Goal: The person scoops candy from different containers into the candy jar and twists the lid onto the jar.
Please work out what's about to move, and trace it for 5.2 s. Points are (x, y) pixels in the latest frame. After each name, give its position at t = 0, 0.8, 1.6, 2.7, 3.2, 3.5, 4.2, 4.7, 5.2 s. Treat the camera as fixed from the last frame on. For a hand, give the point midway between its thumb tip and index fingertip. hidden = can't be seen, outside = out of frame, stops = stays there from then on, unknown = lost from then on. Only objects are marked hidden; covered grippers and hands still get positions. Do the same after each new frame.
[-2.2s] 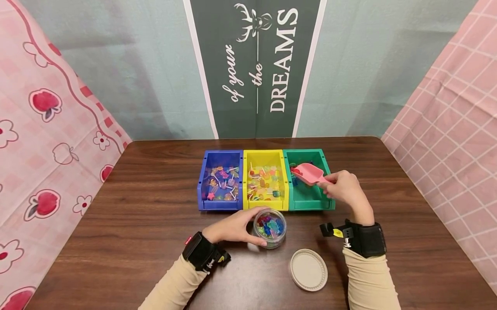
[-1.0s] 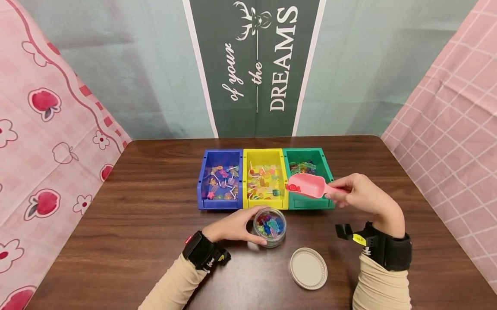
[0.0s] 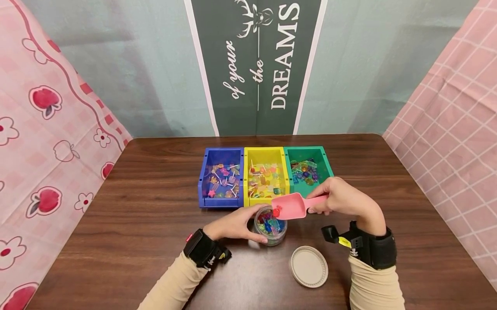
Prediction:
pink plastic scoop: (294, 207) (299, 203) (318, 188) (314, 188) (313, 187) (311, 188) (310, 188) (310, 188) (306, 181)
right hand: (313, 212) (317, 210) (338, 196) (331, 197) (332, 196) (333, 201) (333, 204) (333, 205) (323, 197)

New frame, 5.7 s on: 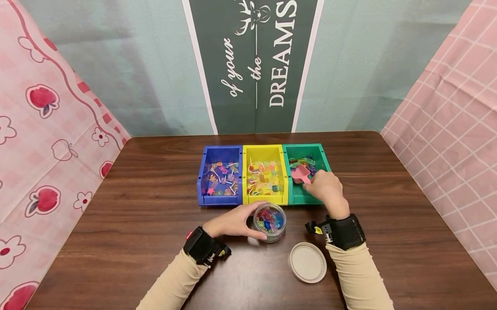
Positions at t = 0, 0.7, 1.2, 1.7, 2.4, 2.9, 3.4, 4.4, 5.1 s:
pink plastic scoop: (302, 175) (301, 171) (302, 171) (305, 167) (304, 162) (308, 161) (314, 160) (311, 174) (302, 197)
scoopful of blue and pale green candies: hidden hidden (296, 170) (296, 161) (297, 157) (299, 156) (304, 155) (297, 171) (285, 199)
right hand: (316, 190) (313, 187) (314, 185) (320, 181) (319, 176) (324, 173) (334, 174) (338, 187) (328, 206)

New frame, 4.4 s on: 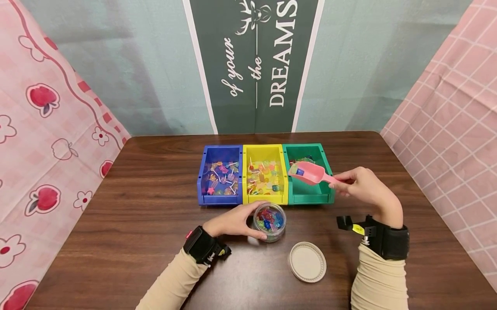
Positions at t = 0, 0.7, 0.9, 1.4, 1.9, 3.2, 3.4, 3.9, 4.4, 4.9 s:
pink plastic scoop: (311, 174) (302, 196) (298, 205) (290, 208) (292, 208) (319, 186) (321, 185) (319, 186) (316, 181) (312, 180)
scoopful of blue and pale green candies: (297, 171) (285, 199) (282, 210) (278, 216) (269, 220) hidden hidden hidden hidden hidden
right hand: (338, 187) (327, 205) (324, 212) (311, 212) (313, 212) (341, 192) (340, 192) (334, 193) (332, 195) (324, 198)

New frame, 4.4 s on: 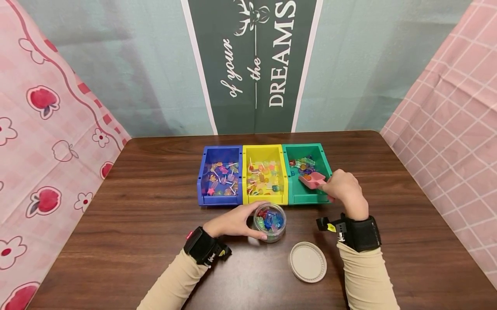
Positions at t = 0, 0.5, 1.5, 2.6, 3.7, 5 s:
pink plastic scoop: (315, 181) (312, 180) (311, 171) (313, 175) (297, 206) (309, 194)
orange candy: (308, 177) (306, 175) (304, 167) (301, 171) (284, 208) hidden
right hand: (332, 195) (323, 197) (326, 188) (337, 190) (324, 217) (336, 204)

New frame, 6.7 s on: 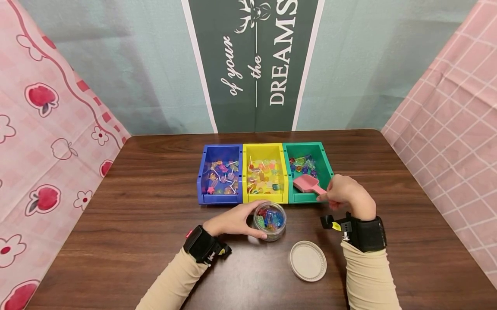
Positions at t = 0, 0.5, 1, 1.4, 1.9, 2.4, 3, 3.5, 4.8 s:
round beige jar lid: (308, 261) (308, 261) (308, 261) (308, 261) (308, 261) (308, 261) (307, 263) (303, 263) (284, 212)
right hand: (331, 205) (335, 208) (336, 206) (340, 212) (317, 238) (306, 257) (305, 268) (305, 267) (287, 214)

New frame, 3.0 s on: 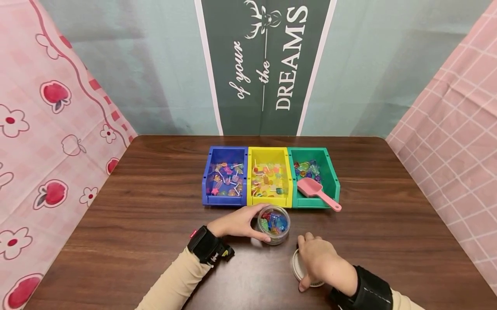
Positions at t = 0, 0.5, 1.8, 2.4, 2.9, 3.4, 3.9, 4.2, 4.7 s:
round beige jar lid: (310, 267) (306, 267) (289, 214) (278, 217) (275, 220) stops
right hand: (308, 272) (308, 271) (292, 217) (285, 218) (280, 222) (276, 223) (273, 222) (272, 220) (281, 225)

